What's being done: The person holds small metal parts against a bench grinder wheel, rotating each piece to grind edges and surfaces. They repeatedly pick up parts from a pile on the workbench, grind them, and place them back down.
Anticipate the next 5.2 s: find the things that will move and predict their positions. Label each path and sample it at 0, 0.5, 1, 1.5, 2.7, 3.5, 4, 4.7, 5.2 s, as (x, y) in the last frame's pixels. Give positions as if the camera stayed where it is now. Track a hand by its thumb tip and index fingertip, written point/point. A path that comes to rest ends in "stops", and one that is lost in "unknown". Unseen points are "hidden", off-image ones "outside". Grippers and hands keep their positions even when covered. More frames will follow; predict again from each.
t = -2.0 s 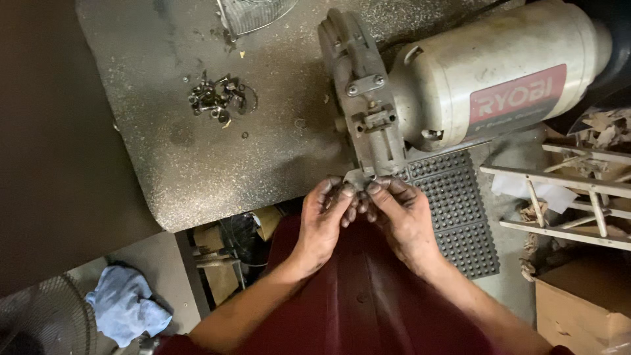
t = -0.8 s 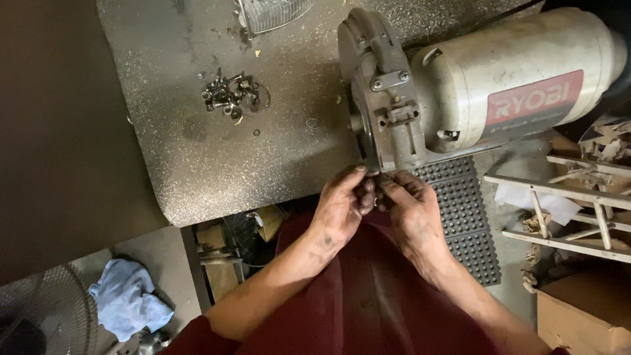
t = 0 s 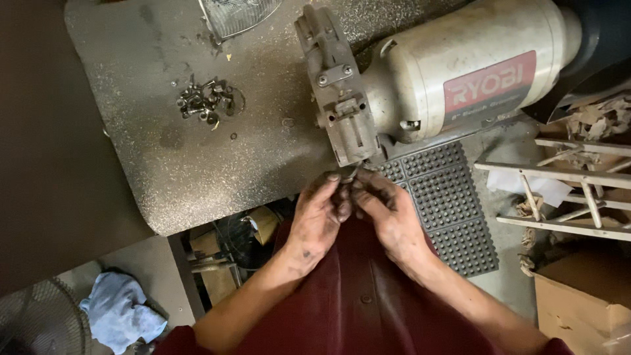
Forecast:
small oval metal flange plate: (350, 175) (348, 176) (350, 175) (347, 171) (349, 174) (351, 187) (350, 188) (342, 169) (340, 174)
left hand: (338, 171)/(344, 176) (339, 183)/(347, 191) (344, 182)/(339, 184) (344, 169)/(346, 173) (343, 174)/(345, 178) (351, 204)/(352, 205) (342, 193)/(342, 189) (335, 167)/(337, 168) (332, 170)/(336, 174)
right hand: (352, 193)/(348, 191) (348, 196)/(346, 188) (352, 186)/(353, 181) (346, 177)/(338, 173) (352, 181)/(347, 182) (352, 199)/(343, 205) (354, 199)/(354, 199) (348, 166)/(345, 173) (349, 171)/(342, 179)

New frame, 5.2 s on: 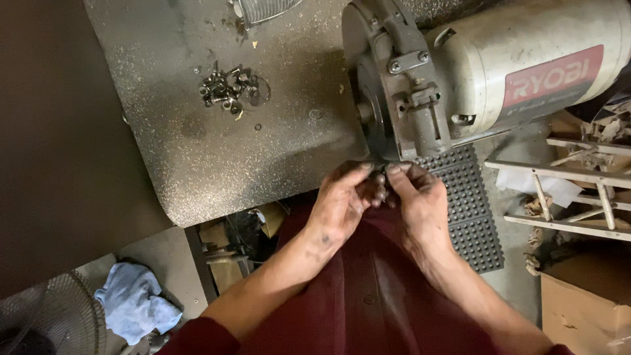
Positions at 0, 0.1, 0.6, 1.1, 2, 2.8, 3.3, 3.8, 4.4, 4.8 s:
left hand: (371, 164)/(373, 168) (374, 166)/(374, 172) (373, 160)/(375, 165) (379, 184)/(376, 183) (371, 171)/(367, 165) (375, 167)/(370, 157) (380, 172)/(375, 164) (377, 170)/(368, 166) (374, 170)/(369, 162) (369, 165)/(365, 159)
right hand: (391, 166)/(382, 174) (387, 169)/(383, 179) (387, 158)/(385, 169) (397, 183)/(391, 185) (384, 173)/(383, 177) (386, 174)/(385, 177) (381, 170)/(381, 175) (381, 171)/(382, 173) (386, 174)/(389, 171) (383, 181)/(383, 181)

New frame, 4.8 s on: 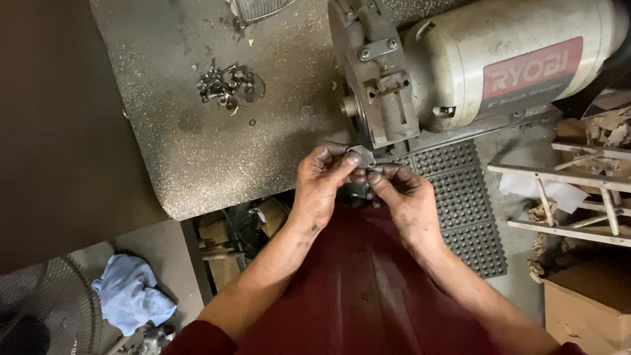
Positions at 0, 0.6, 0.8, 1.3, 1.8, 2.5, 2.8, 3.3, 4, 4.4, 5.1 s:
small oval metal flange plate: (361, 158) (371, 161) (364, 158) (374, 161) (373, 155) (364, 157) (370, 161) (367, 164) (373, 162) stops
left hand: (356, 158)/(353, 153) (369, 163)/(362, 158) (359, 163)/(352, 157) (368, 168)/(366, 160) (372, 163)/(369, 157) (364, 163)/(359, 159) (364, 163)/(362, 162) (361, 176)/(362, 174) (369, 171)/(366, 164) (369, 169)/(364, 164) (367, 163)/(370, 165)
right hand: (371, 175)/(372, 175) (381, 168)/(381, 167) (374, 164)/(375, 166) (382, 168)/(385, 168) (379, 163)/(381, 160) (371, 160)/(371, 162) (379, 160)/(377, 163) (372, 170)/(372, 170) (374, 168)/(372, 172) (376, 170)/(378, 169) (387, 166)/(384, 169)

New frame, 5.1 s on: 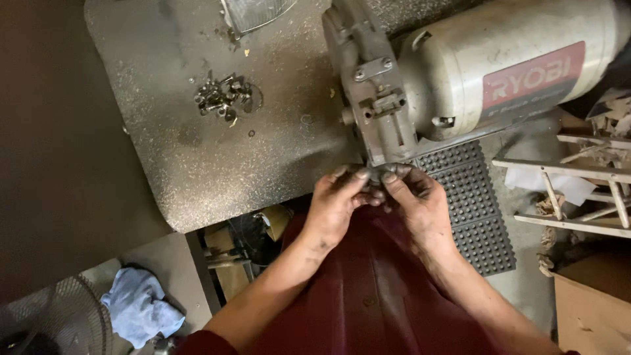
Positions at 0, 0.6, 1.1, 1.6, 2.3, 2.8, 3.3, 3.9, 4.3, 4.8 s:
small oval metal flange plate: (375, 175) (376, 170) (383, 169) (383, 168) (373, 169) (341, 206) (360, 204) (375, 173) (362, 177) (370, 174)
left hand: (367, 173)/(370, 173) (365, 166)/(367, 169) (377, 169)/(376, 170) (376, 169)/(379, 171) (368, 167)/(367, 166) (349, 201)/(354, 194) (350, 192)/(365, 182) (369, 173)/(374, 184) (357, 177)/(359, 183) (367, 174)/(370, 184)
right hand: (387, 175)/(384, 178) (389, 166)/(387, 173) (389, 167)/(388, 171) (389, 167)/(385, 170) (379, 168)/(374, 173) (365, 204)/(361, 200) (366, 205)/(358, 199) (378, 175)/(379, 175) (363, 175)/(363, 179) (376, 178)/(376, 177)

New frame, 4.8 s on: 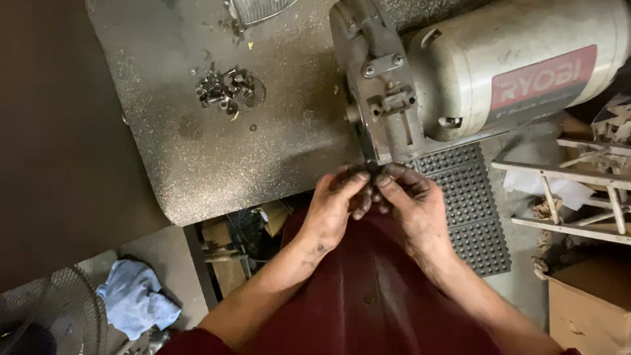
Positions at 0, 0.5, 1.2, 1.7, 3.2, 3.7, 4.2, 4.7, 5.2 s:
left hand: (370, 174)/(372, 184) (369, 171)/(371, 178) (374, 166)/(375, 182) (373, 181)/(374, 194) (380, 172)/(376, 177) (358, 189)/(357, 180) (376, 170)/(378, 178) (371, 172)/(369, 179) (365, 192)/(365, 193)
right hand: (379, 178)/(378, 177) (371, 170)/(365, 175) (387, 171)/(379, 178) (386, 177)/(377, 184) (387, 179)/(389, 185) (376, 194)/(391, 204) (379, 176)/(383, 180) (371, 169)/(374, 184) (379, 183)/(380, 192)

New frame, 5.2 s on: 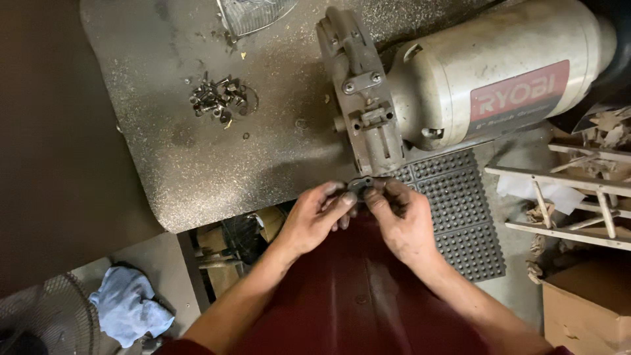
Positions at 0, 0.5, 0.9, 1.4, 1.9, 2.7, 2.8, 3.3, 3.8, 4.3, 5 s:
small oval metal flange plate: (360, 185) (363, 181) (365, 179) (368, 189) (365, 185) (374, 180) (370, 178) (357, 183) (362, 181) (354, 192) (341, 205)
left hand: (352, 198)/(353, 199) (360, 180)/(360, 191) (363, 179)/(362, 189) (370, 201)/(369, 213) (365, 192)/(366, 206) (370, 181)/(370, 182) (366, 179)/(366, 180) (354, 192)/(355, 192) (359, 178)/(361, 187) (349, 200)/(354, 212) (333, 224)/(326, 228)
right hand: (366, 189)/(367, 199) (368, 181)/(365, 183) (368, 182)/(362, 188) (380, 192)/(374, 200) (369, 187)/(363, 195) (379, 183)/(382, 184) (377, 182)/(378, 182) (368, 185)/(371, 194) (366, 180)/(368, 194) (362, 203)/(361, 210) (354, 213)/(349, 216)

